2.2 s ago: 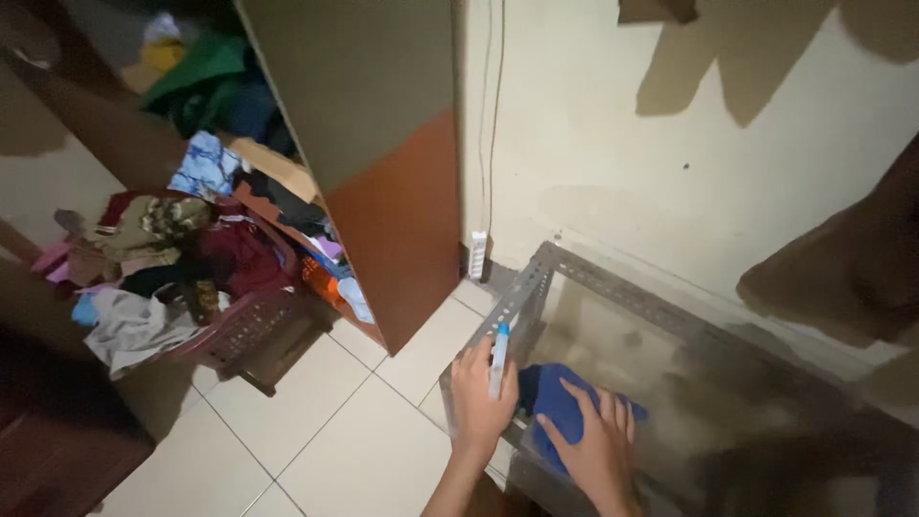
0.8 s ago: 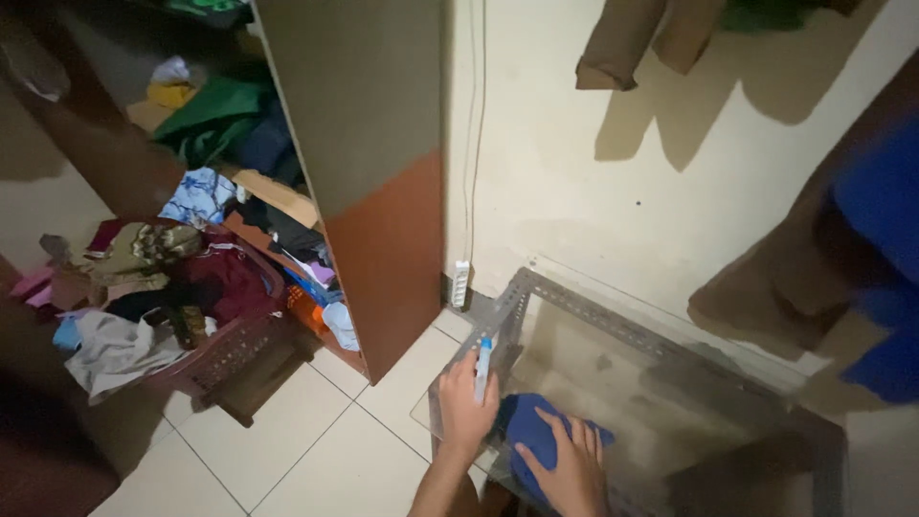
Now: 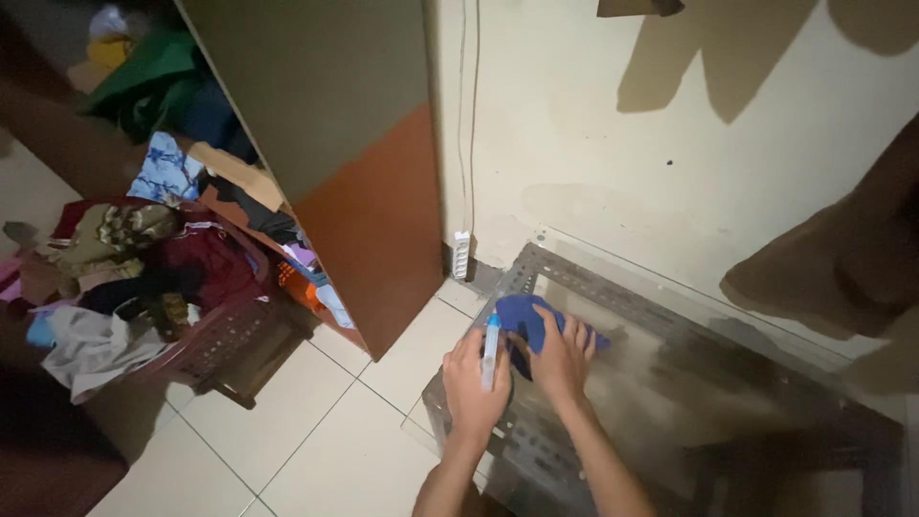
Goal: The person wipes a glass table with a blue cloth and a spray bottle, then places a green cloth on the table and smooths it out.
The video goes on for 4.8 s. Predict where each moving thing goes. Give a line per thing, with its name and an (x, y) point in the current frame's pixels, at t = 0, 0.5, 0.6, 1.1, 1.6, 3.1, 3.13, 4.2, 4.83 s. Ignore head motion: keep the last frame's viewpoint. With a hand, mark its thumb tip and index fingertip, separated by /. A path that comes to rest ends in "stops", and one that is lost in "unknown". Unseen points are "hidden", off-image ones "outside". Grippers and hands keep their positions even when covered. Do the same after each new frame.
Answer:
blue cloth: (534, 326) (533, 317) (535, 328) (555, 408) (550, 385) (566, 423) (568, 422) (586, 349) (591, 381)
green spray bottle with blue nozzle: (491, 368) (497, 355) (496, 356) (496, 373) (495, 369) (509, 389) (509, 387) (531, 359) (532, 372)
left hand: (503, 349)/(497, 350) (507, 341)/(498, 343) (509, 344)/(498, 343) (501, 353)/(495, 367) (502, 354)/(499, 351) (520, 372)/(515, 364) (520, 371)/(516, 363) (553, 332)/(552, 328) (553, 355)/(550, 353)
right hand: (517, 335)/(537, 307) (512, 325)/(535, 299) (527, 343)/(537, 311) (529, 415)/(550, 380) (532, 399)/(547, 359) (585, 420)/(592, 389) (589, 416)/(592, 391) (544, 361)/(567, 323) (560, 383)/(574, 351)

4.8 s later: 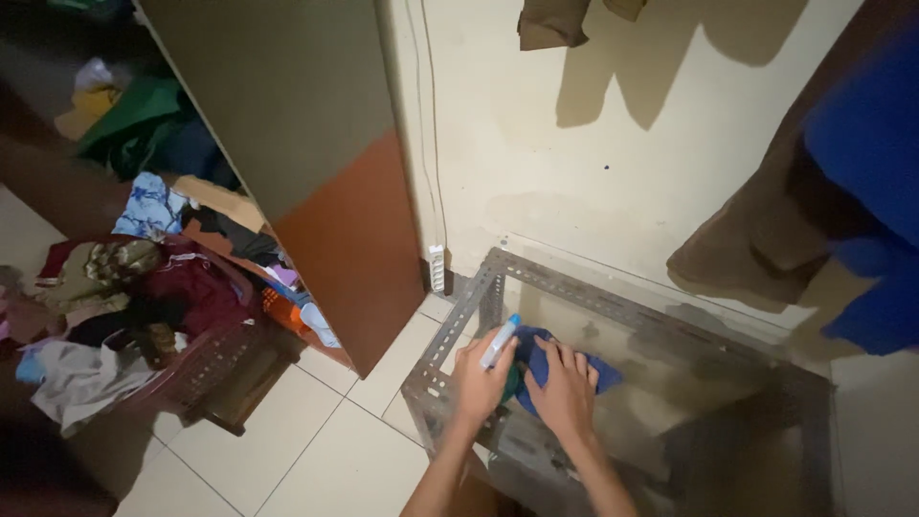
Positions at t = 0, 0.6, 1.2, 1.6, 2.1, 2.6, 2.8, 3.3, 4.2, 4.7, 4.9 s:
blue cloth: (556, 366) (555, 372) (553, 366) (553, 366) (546, 355) (531, 293) (536, 305) (561, 414) (562, 305) (565, 346) (572, 399)
green spray bottle with blue nozzle: (497, 358) (499, 346) (494, 346) (494, 346) (494, 336) (491, 329) (492, 330) (484, 352) (487, 334) (487, 338) (489, 347)
left hand: (513, 340)/(513, 340) (512, 339)/(505, 326) (509, 337)/(498, 320) (509, 337)/(499, 320) (505, 326)/(504, 310) (502, 316)/(502, 302) (504, 317)/(503, 305) (496, 340)/(495, 324) (499, 328)/(495, 311) (497, 333)/(493, 312) (498, 344)/(498, 319)
right hand: (527, 370)/(538, 340) (529, 363)/(534, 335) (576, 463)/(571, 458) (653, 460)/(650, 441) (531, 370)/(555, 335) (517, 304)/(541, 284) (528, 325)/(546, 304) (548, 442)/(581, 406) (530, 302)/(545, 281) (529, 344)/(543, 322) (536, 405)/(542, 376)

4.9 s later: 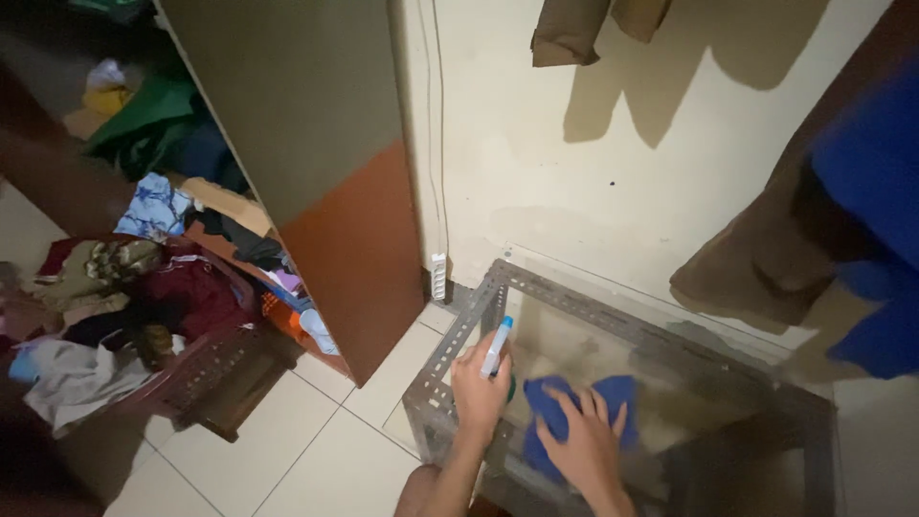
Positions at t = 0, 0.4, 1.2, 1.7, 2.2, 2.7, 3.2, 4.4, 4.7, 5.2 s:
blue cloth: (577, 418) (580, 444) (572, 329) (573, 318) (577, 299) (561, 304) (530, 325) (503, 345) (504, 351) (519, 272)
green spray bottle with blue nozzle: (494, 362) (498, 366) (510, 323) (506, 313) (509, 294) (619, 309) (585, 296) (573, 307) stops
left hand: (503, 359)/(503, 334) (506, 359)/(504, 339) (527, 318)/(514, 317) (495, 286)/(488, 297) (473, 286)/(493, 286) (566, 320)/(556, 285) (543, 350)/(513, 340) (520, 357)/(489, 354) (517, 361)/(490, 340) (531, 271)/(506, 253)
right hand: (540, 422)/(546, 393) (523, 452)/(570, 396) (536, 322)/(562, 305) (540, 307)/(560, 295) (504, 328)/(524, 274) (599, 315)/(651, 333) (568, 303)/(601, 286) (576, 300)/(587, 288) (573, 307)/(554, 293) (576, 295)/(571, 292)

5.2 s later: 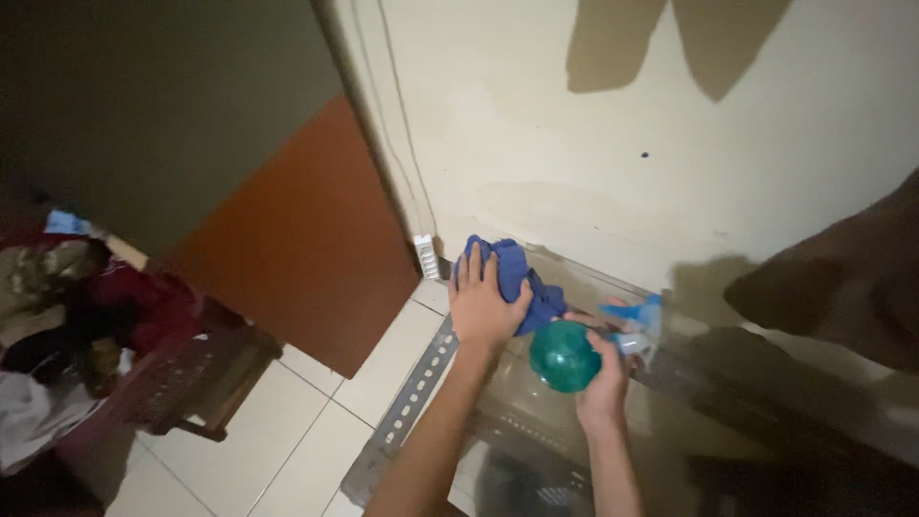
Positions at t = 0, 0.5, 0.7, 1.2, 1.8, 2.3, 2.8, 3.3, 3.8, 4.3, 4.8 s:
blue cloth: (511, 284) (503, 391) (496, 447) (484, 361) (501, 296) (507, 419) (573, 330) (536, 280) (504, 413) (553, 361) (543, 281)
green spray bottle with blue nozzle: (580, 352) (595, 351) (574, 372) (568, 401) (581, 365) (631, 351) (653, 360) (646, 357) (635, 351) (638, 354) (623, 352)
left hand: (527, 285)/(495, 254) (514, 410)/(491, 375) (506, 475)/(484, 428) (504, 368)/(476, 337) (511, 307)/(494, 278) (516, 434)/(506, 376) (582, 345)/(581, 295) (543, 280)/(529, 248) (506, 427)/(492, 388) (559, 372)/(549, 329) (548, 283)/(533, 255)
right hand: (589, 329)/(582, 320) (612, 334)/(593, 323) (605, 327)/(581, 340) (578, 336)/(550, 354) (623, 324)/(591, 316) (682, 345)/(672, 323) (707, 367)/(710, 353) (700, 358)/(699, 340) (680, 343)/(674, 329) (689, 349)/(685, 331) (671, 340)/(639, 328)

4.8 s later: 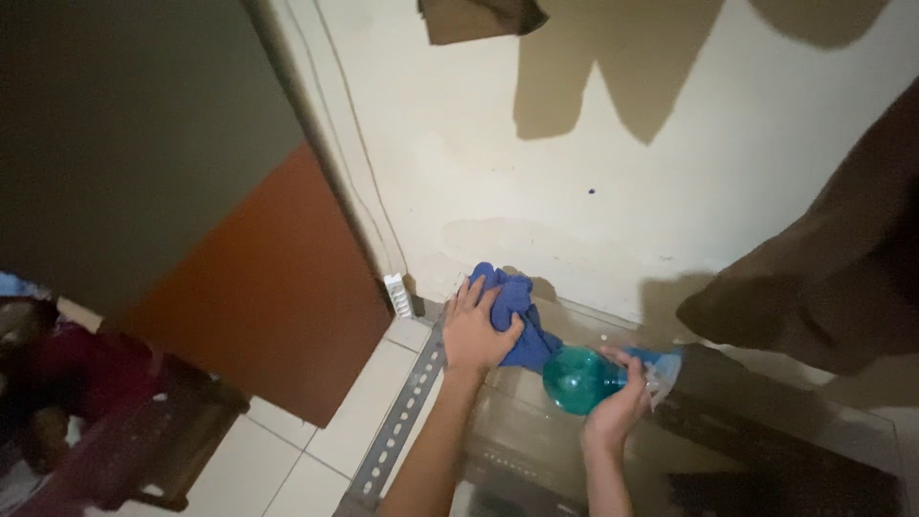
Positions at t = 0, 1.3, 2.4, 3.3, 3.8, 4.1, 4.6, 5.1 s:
blue cloth: (511, 314) (480, 350) (480, 447) (511, 349) (501, 433) (502, 447) (547, 350) (554, 367)
green spray bottle with blue nozzle: (593, 379) (576, 378) (574, 373) (595, 379) (619, 406) (626, 442) (634, 440) (660, 439)
left hand: (516, 316)/(500, 289) (488, 353)/(467, 328) (488, 475)/(460, 448) (515, 354)/(496, 328) (505, 463)/(483, 437) (513, 472)/(488, 443) (550, 356)/(526, 327) (556, 378)/(531, 347)
right hand: (636, 364)/(605, 354) (613, 358)/(586, 353) (608, 352)/(595, 346) (638, 363)/(615, 361) (654, 368)/(645, 356) (670, 409)/(645, 389) (683, 412)/(654, 386) (710, 417)/(684, 389)

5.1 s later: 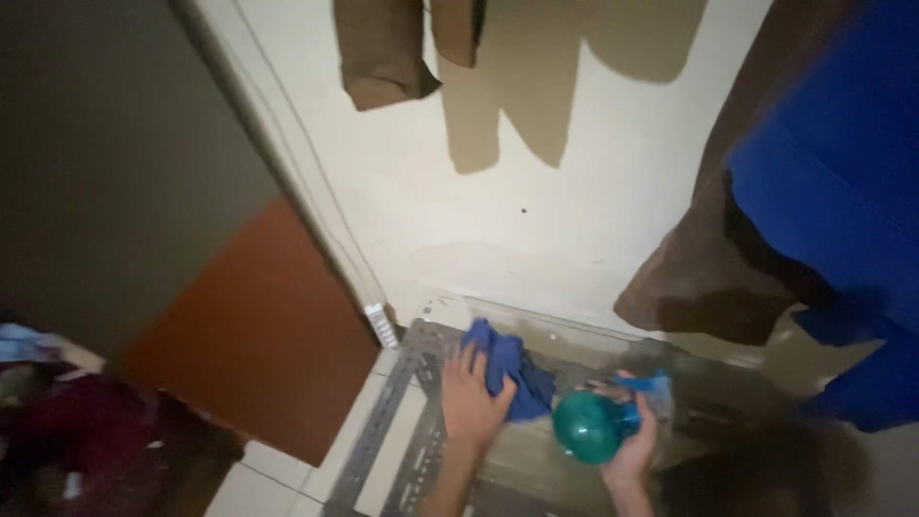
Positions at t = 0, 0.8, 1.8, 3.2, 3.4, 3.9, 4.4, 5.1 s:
blue cloth: (505, 368) (517, 427) (535, 359) (543, 360) (548, 346) (544, 377) (547, 425) (545, 354)
green spray bottle with blue nozzle: (602, 421) (596, 406) (607, 409) (620, 413) (610, 415) (622, 409) (611, 404) (619, 411)
left hand: (507, 377)/(485, 352) (522, 436)/(499, 403) (544, 372)/(520, 348) (555, 375)/(531, 350) (558, 354)/(535, 332) (555, 391)/(532, 365) (551, 439)/(532, 412) (558, 367)/(534, 344)
right hand: (639, 394)/(618, 373) (639, 386)/(622, 367) (647, 387)/(633, 370) (667, 393)/(647, 378) (658, 391)/(634, 375) (666, 390)/(642, 371) (652, 378)/(632, 365) (662, 391)/(641, 372)

